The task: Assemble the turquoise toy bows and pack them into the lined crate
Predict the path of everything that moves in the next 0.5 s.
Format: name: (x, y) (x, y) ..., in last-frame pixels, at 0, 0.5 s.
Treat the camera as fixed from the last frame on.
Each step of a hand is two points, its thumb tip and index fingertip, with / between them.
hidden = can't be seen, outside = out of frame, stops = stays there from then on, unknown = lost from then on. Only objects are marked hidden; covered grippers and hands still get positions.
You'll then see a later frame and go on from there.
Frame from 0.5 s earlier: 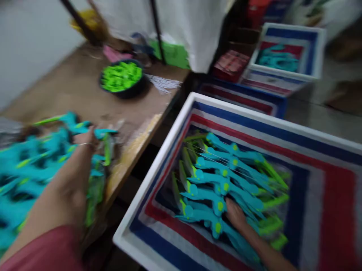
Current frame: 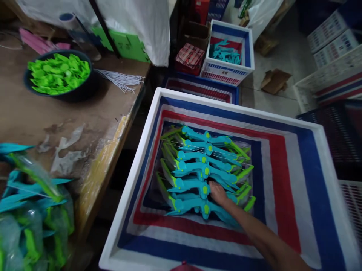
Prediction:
right hand: (213, 189)/(209, 185) (225, 181)/(223, 178)

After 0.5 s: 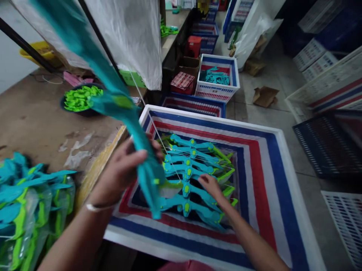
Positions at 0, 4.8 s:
turquoise toy bow with green tips: (120, 105) (193, 148)
left hand: (149, 147)/(153, 138) (195, 146)/(195, 148)
right hand: (199, 177)/(199, 177) (198, 165)/(195, 161)

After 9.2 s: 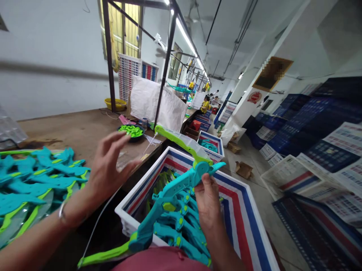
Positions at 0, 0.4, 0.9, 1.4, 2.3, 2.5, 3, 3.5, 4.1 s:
turquoise toy bow with green tips: (168, 202) (178, 194) (179, 192) (190, 184) (210, 173) (210, 177) (202, 200) (207, 196) (192, 182)
left hand: (142, 162)/(135, 139) (173, 126)/(170, 124) (211, 112)/(218, 123) (243, 92)/(251, 103) (210, 176)/(213, 165) (194, 186)/(200, 174) (187, 196)/(191, 199) (197, 192)/(201, 194) (192, 194)/(190, 187)
right hand: (205, 173)/(200, 171) (206, 167)/(204, 167) (208, 169)/(204, 169) (233, 161)/(227, 159) (246, 170)/(241, 171) (245, 175)/(241, 177) (225, 222)/(224, 218) (212, 203)/(209, 197) (196, 187)/(194, 183)

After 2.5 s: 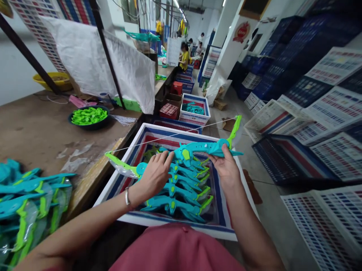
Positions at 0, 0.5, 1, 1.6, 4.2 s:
turquoise toy bow with green tips: (185, 154) (184, 173) (191, 165) (179, 152) hidden
left hand: (168, 168)/(174, 153) (167, 174)/(173, 175) (180, 165)/(184, 166) (180, 163)/(177, 157) unknown
right hand: (223, 141)/(220, 143) (206, 189)/(206, 185) (197, 169)/(193, 164) (183, 155)/(181, 152) outside

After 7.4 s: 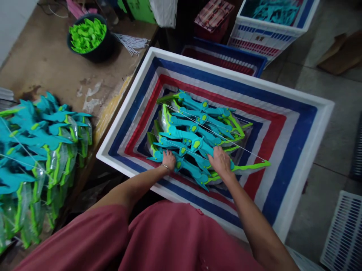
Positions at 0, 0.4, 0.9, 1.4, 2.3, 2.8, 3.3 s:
turquoise toy bow with green tips: (196, 145) (184, 152) stops
turquoise toy bow with green tips: hidden hidden hidden hidden (10, 135) (34, 126) (74, 110)
left hand: (178, 161)/(178, 156) (180, 163)/(178, 160) (179, 162)/(177, 159) (177, 164)/(178, 161) (50, 134)/(48, 131) unknown
right hand: (210, 154)/(213, 151) (195, 157)/(197, 154) (194, 157)/(195, 155) (193, 157)/(196, 155) (193, 157)/(195, 160) (192, 157)/(196, 154) (193, 156)/(195, 153)

